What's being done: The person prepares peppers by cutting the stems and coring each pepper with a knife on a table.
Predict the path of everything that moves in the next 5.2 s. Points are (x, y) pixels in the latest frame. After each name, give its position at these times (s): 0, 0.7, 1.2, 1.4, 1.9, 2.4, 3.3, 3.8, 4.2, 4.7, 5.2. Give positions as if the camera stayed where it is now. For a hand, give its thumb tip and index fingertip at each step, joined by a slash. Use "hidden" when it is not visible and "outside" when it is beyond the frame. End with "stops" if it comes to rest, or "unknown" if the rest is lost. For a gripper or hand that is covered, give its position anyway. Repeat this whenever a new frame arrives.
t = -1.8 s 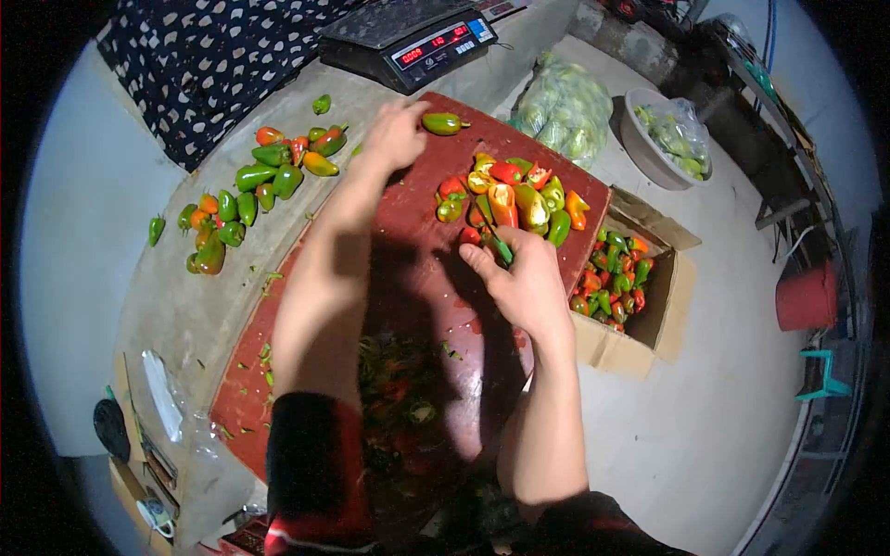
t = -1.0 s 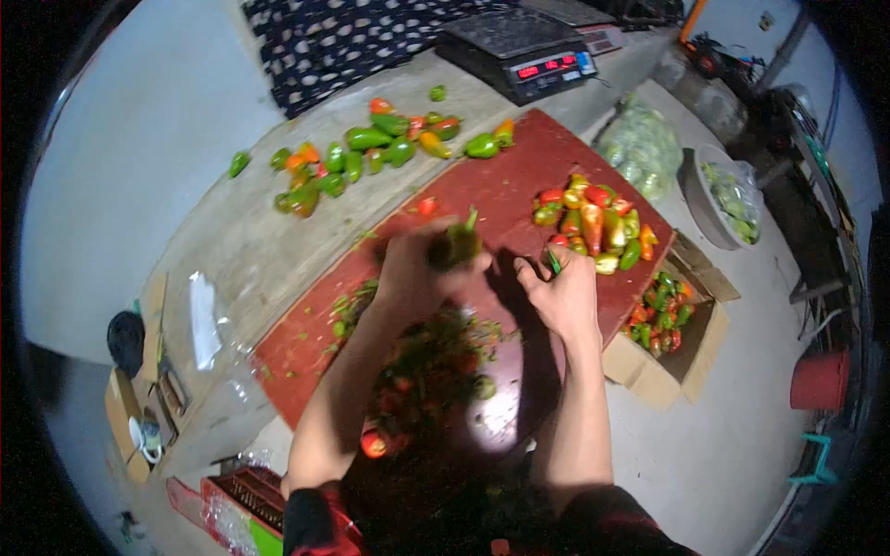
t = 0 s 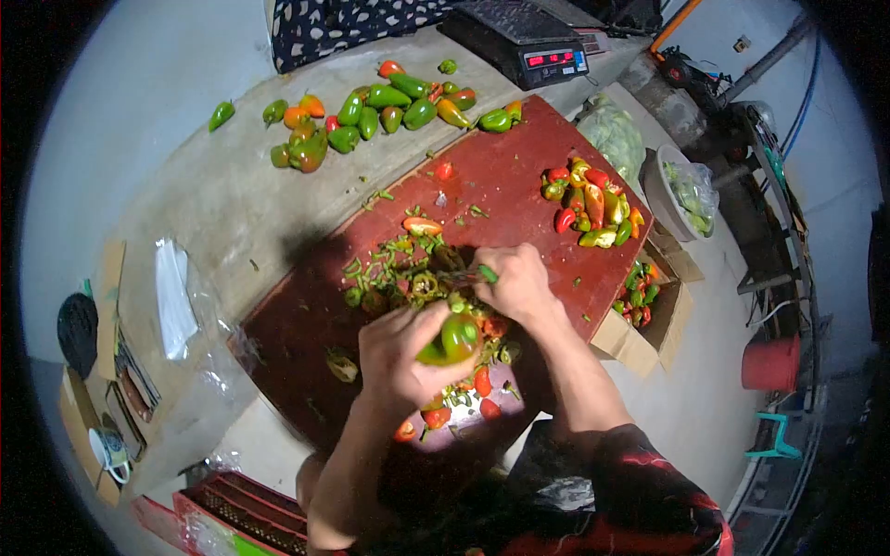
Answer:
green-handled knife: (476, 274) (501, 268) (677, 240) (689, 247) (633, 215) (632, 212) (451, 307) (441, 316) (449, 306) (458, 284) (488, 253)
olive-green pepper: (452, 339) (443, 291) (648, 221) hidden hidden hidden hidden hidden hidden hidden hidden
plump bright green pepper: (495, 121) (495, 121) (495, 121) (495, 121) (495, 121) (504, 121) (390, 311) (410, 315) (418, 306) (430, 305) (394, 326)
left hand: (469, 342)/(449, 316) (438, 311)/(421, 278) (420, 310)/(394, 259) (416, 308)/(403, 267) (446, 187)/(438, 190) (508, 134)/(495, 110) (367, 289)/(396, 291) (382, 291)/(417, 304) (389, 284)/(418, 290) (401, 271)/(416, 286) (369, 295)/(404, 309)
right hand: (474, 276)/(487, 272) (458, 310)/(456, 274) (651, 231)/(666, 223) (671, 242)/(693, 243) (615, 213)/(622, 209) (617, 208)/(620, 208) (454, 306)/(466, 296) (446, 305)/(456, 307) (455, 287)/(463, 291) (465, 268)/(468, 273) (474, 260)/(488, 258)

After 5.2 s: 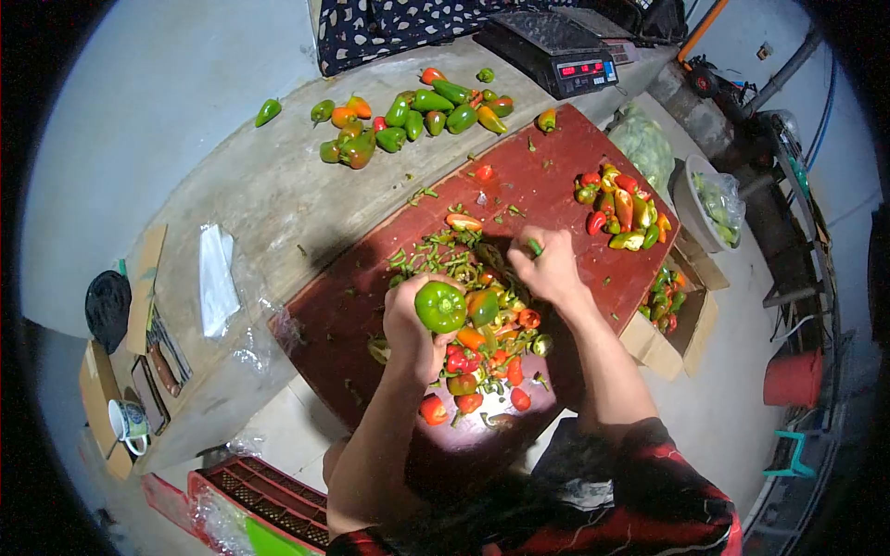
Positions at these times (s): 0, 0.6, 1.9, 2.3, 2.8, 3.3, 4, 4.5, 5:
green-handled knife: (526, 246) hidden (670, 219) (665, 213) (622, 213) (529, 245) (501, 281) (504, 292) (539, 258)
plump bright green pepper: (439, 306) (485, 284) hidden hidden hidden hidden hidden hidden hidden
yellow-green pepper: (547, 121) (547, 121) (547, 121) (548, 120) (566, 211) (485, 267) (465, 283) (485, 291) (478, 283)
left hand: (418, 276)/(450, 290) (442, 262)/(461, 253) (530, 164)/(526, 162) (564, 136)/(562, 126) (574, 197)/(573, 193) (471, 286)/(460, 263) (434, 256)/(472, 280) (464, 265)/(467, 308) (459, 259)/(473, 285)
right hand: (513, 252)/(525, 252) (497, 305)/(496, 263) (656, 210)/(659, 212) (652, 210)/(655, 210) (612, 218)/(617, 205) (494, 283)/(516, 275) (498, 284)/(511, 279) (499, 282)/(509, 279) (514, 270)/(531, 271)

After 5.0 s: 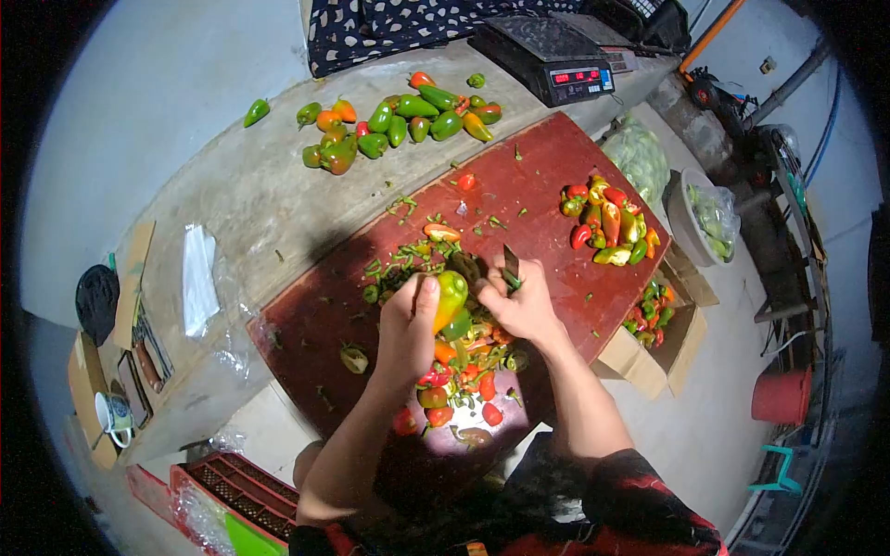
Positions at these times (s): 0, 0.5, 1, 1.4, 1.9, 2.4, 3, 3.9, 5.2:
green-handled knife: (512, 275) (499, 272) (623, 240) (688, 263) (658, 231) (658, 230) (500, 275) (471, 324) (577, 228)
yellow-green pepper: (449, 297) (467, 276) (593, 237) hidden hidden hidden hidden hidden hidden
tapered orange-green pepper: (476, 126) (476, 126) (476, 126) (476, 126) (476, 126) (467, 127) (449, 306) (454, 310) hidden
large green-brown pepper: (446, 125) (446, 125) (446, 125) (446, 125) (446, 125) (446, 125) (446, 125) (446, 125) (441, 146)
left hand: (426, 275)/(441, 301) (457, 288)/(463, 268) (458, 301)/(452, 269) (441, 298)/(441, 272) (475, 186)/(473, 173) (486, 146)/(480, 126) (436, 278)/(464, 292) (435, 291)/(433, 308) (437, 140)/(433, 121)
right hand: (485, 286)/(503, 288) (465, 295)/(472, 257) (589, 237)/(603, 224) (670, 251)/(682, 242) (636, 221)/(638, 221) (639, 213)/(639, 226) (488, 281)/(503, 280) (461, 321)/(477, 311) (561, 228)/(568, 237)

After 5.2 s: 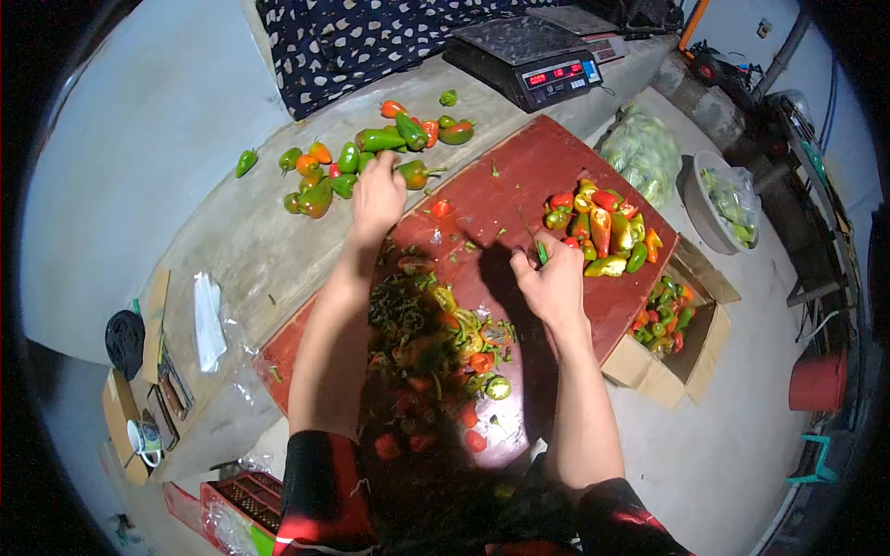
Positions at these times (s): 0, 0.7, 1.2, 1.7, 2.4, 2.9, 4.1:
green-handled knife: (540, 250) (446, 301) (426, 336) (424, 341) (434, 323) (472, 285) (412, 343)
tapered orange-green pepper: hidden (343, 340) (345, 360) (349, 362) (355, 358) (335, 366) (348, 356)
large green-brown pepper: (412, 175) (378, 308) (392, 339) (396, 345) (403, 341) (390, 345) (394, 324)
left hand: (397, 174)/(392, 155) (387, 340)/(381, 309) (389, 364)/(370, 328) (396, 373)/(381, 341) (401, 366)/(390, 337) (387, 380)/(372, 331) (390, 349)/(373, 322)
right hand: (520, 253)/(531, 261) (438, 308)/(447, 304) (419, 343)/(428, 334) (424, 348)/(428, 336) (434, 331)/(440, 316) (463, 292)/(474, 289) (423, 333)/(426, 331)

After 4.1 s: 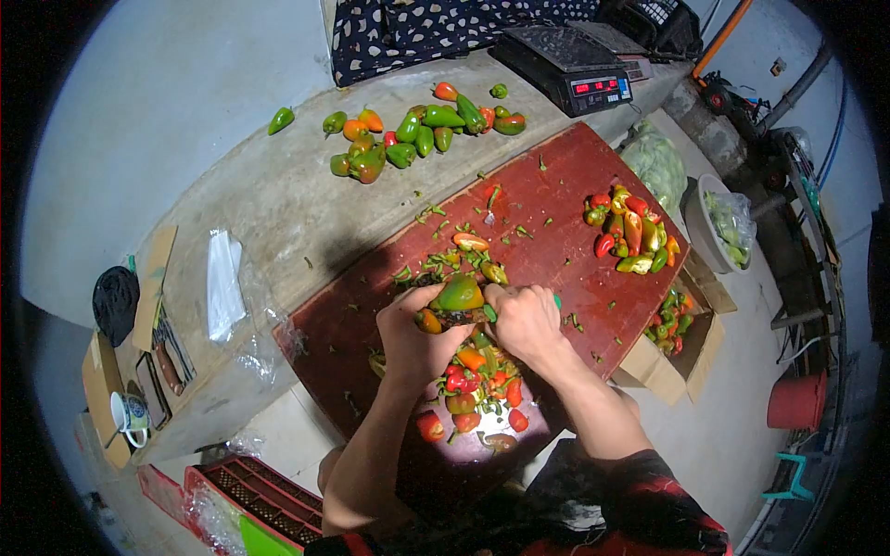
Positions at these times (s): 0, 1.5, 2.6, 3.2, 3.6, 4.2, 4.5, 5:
green-handled knife: (481, 314) (490, 310) (498, 293) (525, 257) (530, 258) (525, 280) (619, 231) (631, 235)
tapered orange-green pepper: (428, 321) (433, 316) (434, 321) (426, 317) (409, 292) (437, 305) (427, 303) hidden
large green-brown pepper: (458, 296) (457, 287) (468, 297) (462, 290) (419, 269) (472, 284) (588, 221) (634, 225)
left hand: (471, 316)/(454, 288) (468, 308)/(446, 271) (474, 315)/(457, 289) (471, 310)/(452, 275) (428, 287)/(410, 254) (480, 313)/(472, 273) (467, 304)/(454, 280) (501, 292)/(488, 272)
right hand: (495, 305)/(496, 303) (491, 309)/(504, 302) (506, 293)/(506, 289) (533, 265)/(539, 265) (530, 267)/(537, 263) (487, 316)/(482, 255) (587, 236)/(607, 214) (621, 243)/(646, 226)

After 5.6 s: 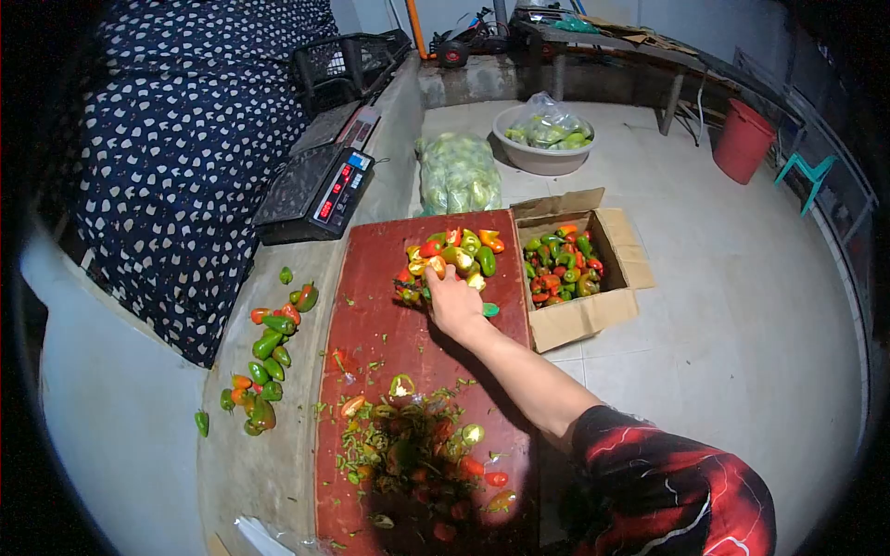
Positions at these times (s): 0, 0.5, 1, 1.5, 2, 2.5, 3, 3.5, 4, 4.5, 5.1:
green-handled knife: (431, 291) (414, 296) (383, 340) (375, 409) (383, 454) (391, 366) (459, 284) (445, 279) (408, 311) (379, 409) (383, 443)
tapered orange-green pepper: hidden hidden (323, 503) (343, 474) (360, 462) (380, 379) hidden hidden hidden hidden hidden
small green pepper: (259, 373) (259, 373) (259, 373) (259, 373) (259, 373) (259, 373) (259, 373) (254, 372) (269, 406) (350, 457) (366, 448)
left hand: (342, 451)/(337, 440) (340, 453)/(337, 442) (312, 481)/(313, 465) (322, 468)/(343, 463) (336, 466)/(361, 466) (344, 460)/(339, 449) (361, 465)/(352, 456) (272, 378)/(244, 358) (266, 409)/(257, 405) (358, 462)/(340, 452) (376, 461)/(351, 456)
right hand: (443, 301)/(435, 271) (424, 310)/(420, 268) (393, 353)/(389, 322) (379, 420)/(379, 405) (383, 455)/(373, 446) (381, 394)/(379, 369) (453, 303)/(464, 275) (429, 296)/(436, 278) (410, 329)/(412, 312) (382, 416)/(383, 404) (382, 445)/(383, 438)

